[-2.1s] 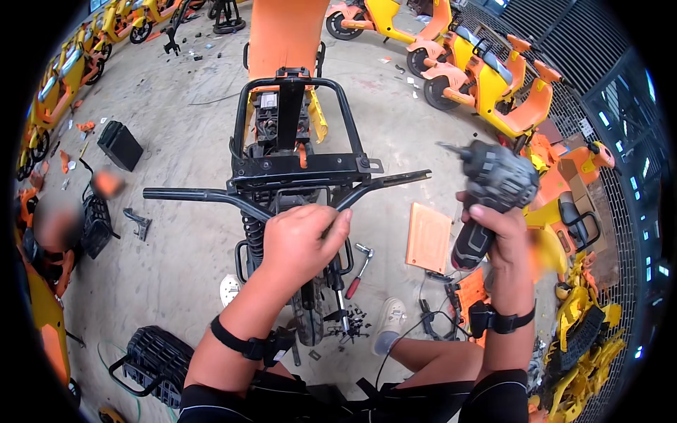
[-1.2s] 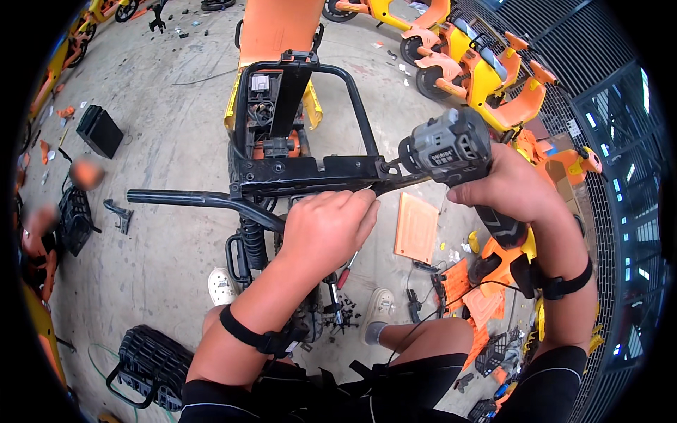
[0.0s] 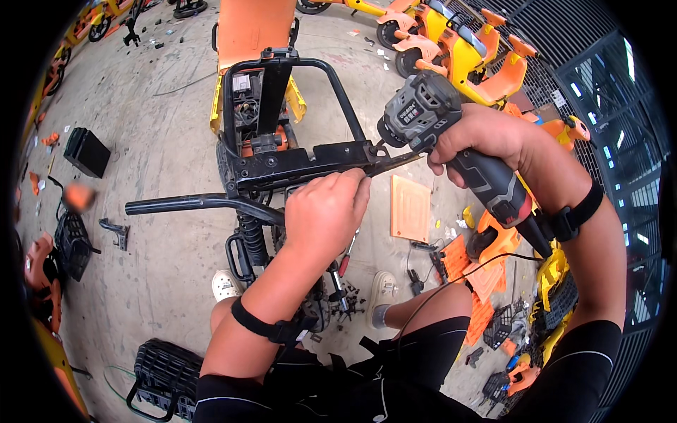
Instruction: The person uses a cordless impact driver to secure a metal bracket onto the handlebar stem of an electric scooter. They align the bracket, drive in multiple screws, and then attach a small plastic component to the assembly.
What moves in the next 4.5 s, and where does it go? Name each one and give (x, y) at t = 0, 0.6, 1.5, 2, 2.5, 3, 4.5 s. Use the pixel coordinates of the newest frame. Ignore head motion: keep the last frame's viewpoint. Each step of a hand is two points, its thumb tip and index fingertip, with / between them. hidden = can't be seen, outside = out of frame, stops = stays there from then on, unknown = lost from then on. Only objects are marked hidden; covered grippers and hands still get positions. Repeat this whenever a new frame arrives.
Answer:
left hand: (365, 183)/(358, 177) (367, 189)/(358, 163) (366, 166)/(356, 149) (367, 166)/(358, 150) (367, 164)/(361, 151) unknown
right hand: (440, 160)/(437, 163) (441, 159)/(431, 163) (437, 158)/(430, 165) (438, 160)/(434, 166) (438, 161)/(435, 167) (439, 162)/(439, 167) (452, 170)/(428, 155)

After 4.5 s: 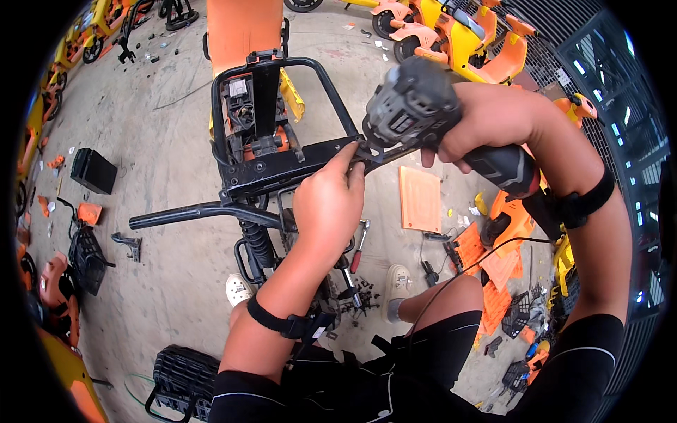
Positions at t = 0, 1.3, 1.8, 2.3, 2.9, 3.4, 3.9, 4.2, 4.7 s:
grey cordless impact driver: (429, 121) (495, 145) (409, 145) (410, 150) (438, 146) (446, 155) (440, 149) (431, 129) (421, 121)
right hand: (448, 160)/(422, 146) (474, 126)/(477, 131) (396, 147)/(385, 121) (396, 157)/(386, 129) (423, 153)/(411, 133) (431, 176)/(419, 152) (429, 182)/(416, 158) (433, 164)/(428, 154) (454, 136)/(434, 119)

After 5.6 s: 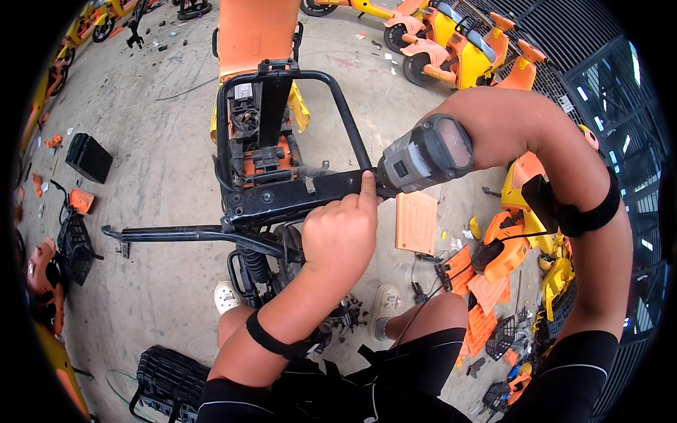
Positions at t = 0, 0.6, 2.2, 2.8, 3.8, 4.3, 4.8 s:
grey cordless impact driver: (427, 154) (418, 147) (483, 153) (409, 178) (448, 210) (497, 172) (465, 172)
left hand: (379, 205)/(366, 179) (387, 198)/(364, 178) (382, 194)/(356, 171) (362, 212)/(357, 179) (349, 202)/(353, 183) (311, 166)/(312, 156) (310, 168)/(310, 158)
right hand: (463, 166)/(428, 144) (459, 167)/(445, 148) (463, 179)/(456, 152) (371, 197)/(405, 165) (412, 210)/(420, 188) (455, 168)/(468, 143) (433, 168)/(451, 142)

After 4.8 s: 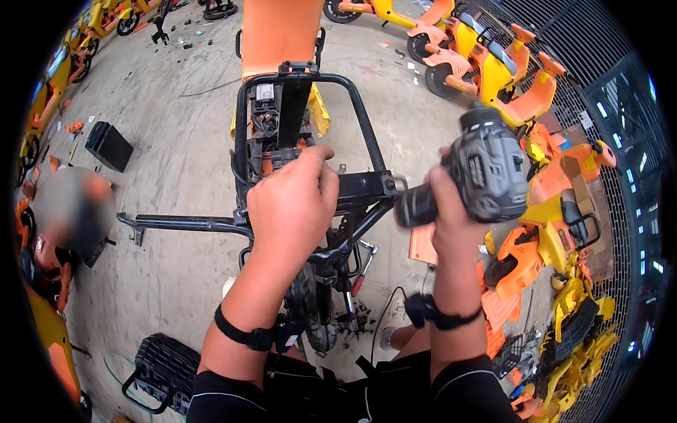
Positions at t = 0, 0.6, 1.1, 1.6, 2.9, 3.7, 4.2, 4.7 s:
grey cordless impact driver: (478, 178) (473, 220) (444, 239) (433, 246) (438, 193) (436, 185) (440, 185) (443, 191)
left hand: (325, 166)/(325, 156) (377, 199)/(362, 169) (388, 209)/(384, 173) (375, 198)/(368, 166) (381, 211)/(378, 181) (380, 213)/(376, 182) (375, 214)/(379, 179) (373, 215)/(380, 177)
right hand: (446, 172)/(465, 147) (439, 224)/(451, 198) (416, 248)/(424, 226) (411, 259)/(432, 216) (418, 211)/(407, 171) (418, 207)/(405, 173) (422, 198)/(415, 170) (422, 204)/(414, 178)

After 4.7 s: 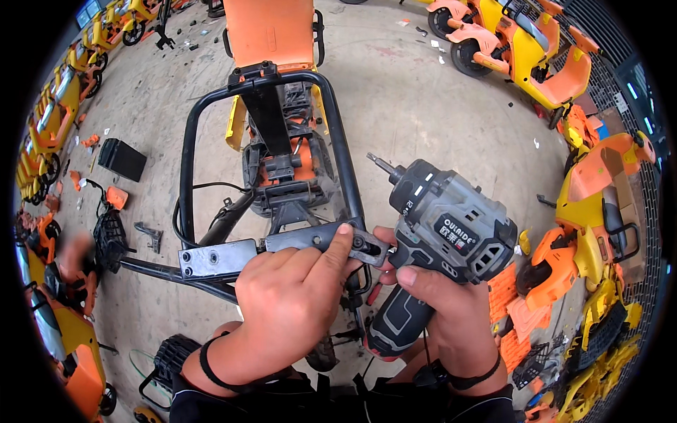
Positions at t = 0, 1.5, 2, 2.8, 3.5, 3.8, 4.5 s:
grey cordless impact driver: (442, 243) (426, 227) (420, 232) (440, 246) stops
small slotted metal bracket: (368, 249) (365, 235) (363, 235) (362, 237) (371, 235) (364, 229) (370, 236)
left hand: (345, 269)/(347, 225) (350, 257)/(334, 221) (346, 260)/(337, 222) (346, 262)/(336, 222) (356, 259)/(347, 219) (356, 256)/(335, 220) (353, 259)/(346, 224)
right hand: (404, 269)/(403, 220) (382, 245)/(392, 210) (379, 248)/(391, 212) (398, 256)/(410, 217) (399, 265)/(406, 225) (398, 264)/(403, 223) (403, 264)/(402, 230)

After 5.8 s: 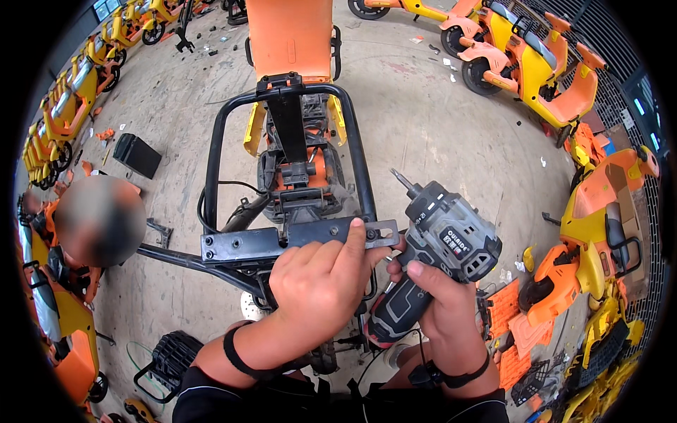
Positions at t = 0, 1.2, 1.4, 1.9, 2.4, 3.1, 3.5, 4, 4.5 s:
grey cordless impact driver: (442, 252) (468, 263) (471, 270) (468, 263) (449, 264) (455, 264) (455, 256) (457, 253) (442, 247)
small slotted metal bracket: (381, 234) (386, 229) (388, 227) (388, 226) (394, 230) (393, 230) (392, 226) (390, 227) hidden
left hand: (372, 251)/(359, 221) (379, 247)/(366, 223) (382, 248)/(366, 222) (385, 247)/(368, 222) (384, 243)/(369, 221) stops
right hand: (410, 264)/(413, 234) (445, 305)/(438, 259) (447, 309)/(439, 271) (441, 305)/(437, 274) (393, 276)/(403, 271) (410, 281)/(413, 278) (420, 283)/(421, 280) (419, 283)/(423, 277) (423, 302)/(434, 288)

